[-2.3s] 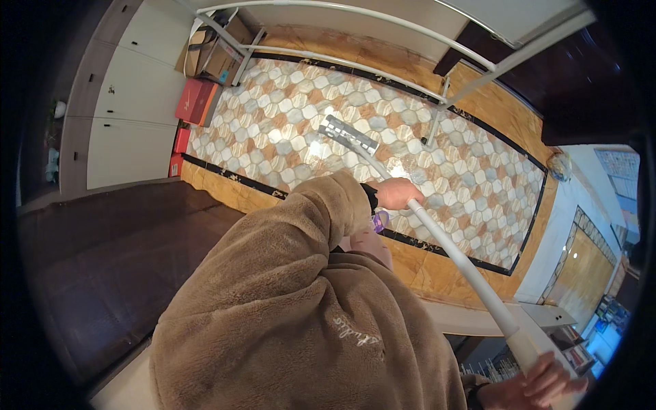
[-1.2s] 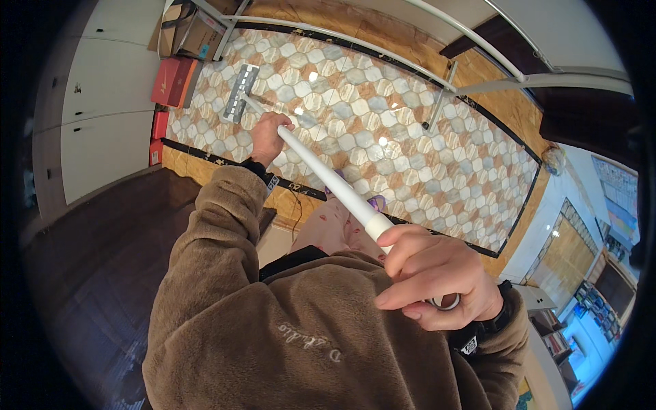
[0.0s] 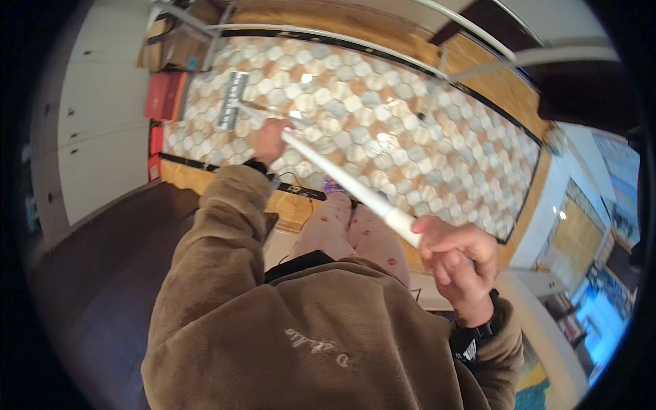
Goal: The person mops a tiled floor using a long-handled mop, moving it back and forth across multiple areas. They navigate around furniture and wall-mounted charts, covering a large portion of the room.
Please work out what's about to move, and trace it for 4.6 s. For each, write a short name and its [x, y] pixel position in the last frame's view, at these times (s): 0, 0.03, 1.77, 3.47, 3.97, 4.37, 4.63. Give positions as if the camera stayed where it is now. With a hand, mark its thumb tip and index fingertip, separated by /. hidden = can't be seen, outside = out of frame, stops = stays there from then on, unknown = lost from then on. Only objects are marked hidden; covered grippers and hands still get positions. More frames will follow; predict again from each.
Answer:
white long-handled flat mop with gray head: [302, 149] [302, 150] [511, 243] [545, 245] [538, 246] [485, 245] [460, 253]
left hand: [287, 136]/[292, 129] [288, 138]/[293, 131] [497, 243]/[498, 241] [537, 242]/[541, 242] [527, 246]/[530, 245] [455, 218]/[458, 214] [429, 218]/[434, 209]

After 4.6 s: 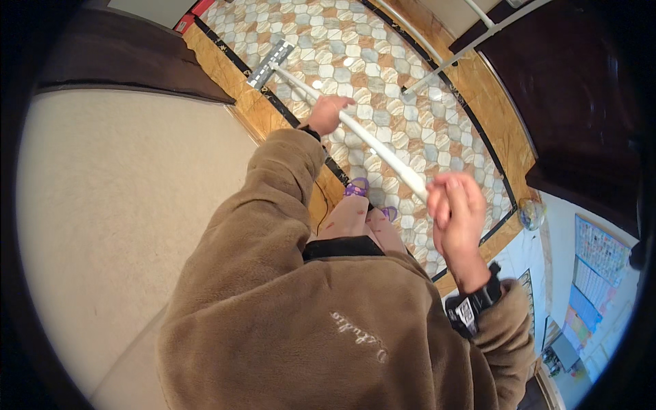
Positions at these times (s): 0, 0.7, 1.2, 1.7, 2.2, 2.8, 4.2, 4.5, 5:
white long-handled flat mop with gray head: [348, 121] [450, 222] [443, 229] [441, 232] [358, 157] [361, 154] [504, 293] [480, 250] [474, 272]
left hand: [345, 113]/[354, 103] [431, 227]/[450, 226] [428, 231]/[444, 230] [425, 229]/[437, 231] [341, 150]/[348, 146] [330, 143]/[340, 118] [476, 274]/[478, 273] [445, 221]/[448, 220] [451, 254]/[455, 253]

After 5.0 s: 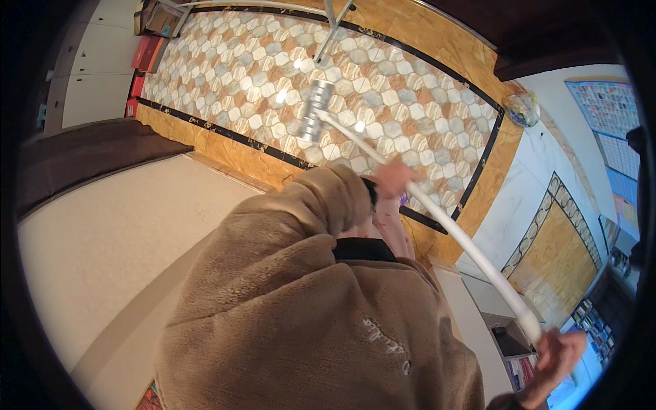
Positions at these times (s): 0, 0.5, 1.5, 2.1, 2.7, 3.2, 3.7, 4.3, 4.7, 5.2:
white long-handled flat mop with gray head: [416, 191] [426, 206] [451, 210] [477, 215] [528, 200] [565, 203] [586, 238] [576, 219] [600, 216] [602, 214]
left hand: [407, 185]/[412, 182] [412, 199]/[418, 196] [439, 208]/[444, 208] [458, 218]/[464, 212] [490, 198]/[493, 194] [561, 197]/[563, 198] [468, 196]/[470, 182] [478, 225]/[476, 216] [532, 219]/[530, 211] [551, 210]/[557, 191]

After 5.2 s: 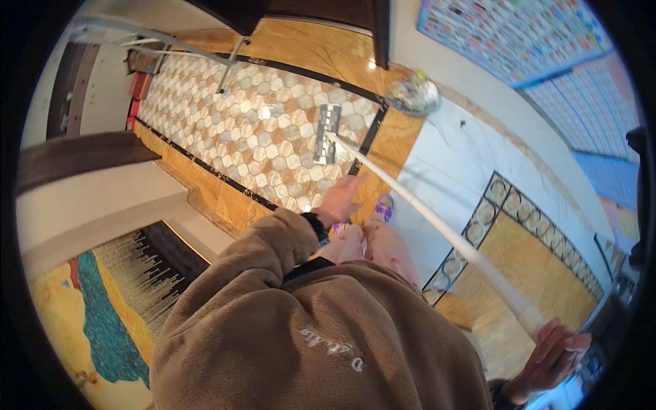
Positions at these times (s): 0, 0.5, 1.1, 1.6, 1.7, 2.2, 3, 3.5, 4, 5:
white long-handled flat mop with gray head: [415, 203] [377, 182] [277, 136] [321, 153] [354, 172] [319, 130] [357, 102] [327, 51] [334, 53] [389, 178]
left hand: [359, 205]/[366, 176] [406, 207]/[411, 206] [285, 139]/[290, 134] [355, 176]/[353, 176] [396, 210]/[391, 212] [354, 152]/[357, 151] [392, 123]/[394, 123] [357, 70]/[362, 67] [355, 73]/[360, 69] [402, 173]/[402, 174]
right hand: [578, 341]/[564, 345] [524, 351]/[526, 322] [339, 202]/[339, 173] [426, 263]/[425, 233] [466, 318]/[472, 289] [433, 249]/[430, 209] [464, 178]/[454, 151] [422, 97]/[409, 72] [419, 110]/[406, 88] [427, 360]/[438, 308]

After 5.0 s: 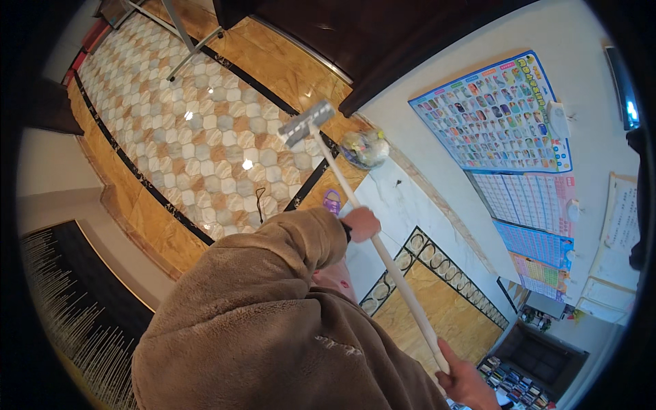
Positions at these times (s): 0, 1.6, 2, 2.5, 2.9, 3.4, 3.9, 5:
white long-handled flat mop with gray head: [377, 242] [396, 153] [407, 236] [437, 300] [398, 252] [325, 195] [388, 257] [301, 200]
left hand: [369, 231]/[368, 232] [399, 154]/[406, 151] [403, 224]/[406, 224] [424, 286]/[427, 284] [387, 240]/[388, 239] [311, 182]/[318, 171] [378, 251]/[378, 251] [291, 194]/[293, 193]
right hand: [442, 377]/[443, 343] [536, 286]/[519, 235] [532, 352]/[522, 322] [534, 363]/[527, 347] [498, 333]/[492, 311] [407, 276]/[394, 246] [467, 330]/[460, 314] [373, 253]/[361, 230]

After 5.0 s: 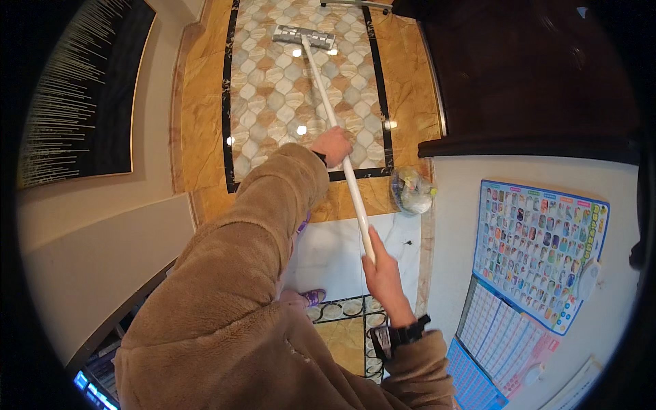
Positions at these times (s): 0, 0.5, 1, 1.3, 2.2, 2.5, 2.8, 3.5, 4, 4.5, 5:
white long-handled flat mop with gray head: [346, 164] [335, 199] [357, 317] [362, 333] [280, 151] [308, 202] [365, 304] [360, 284] [215, 106] [248, 184] [344, 301]
left hand: [339, 156]/[340, 158] [330, 190]/[346, 183] [362, 337]/[365, 335] [371, 357]/[370, 356] [286, 144]/[298, 137] [310, 191]/[325, 184] [361, 291]/[364, 290] [356, 274]/[355, 273] [248, 126]/[253, 118] [258, 173]/[266, 168] [345, 282]/[349, 282]
right hand: [365, 262]/[375, 232] [371, 336]/[379, 305] outside outside [310, 246]/[310, 207] [374, 338]/[374, 305] [441, 404]/[439, 389] [426, 396]/[432, 379] [255, 160]/[257, 135] [305, 284]/[293, 248] [437, 399]/[431, 382]

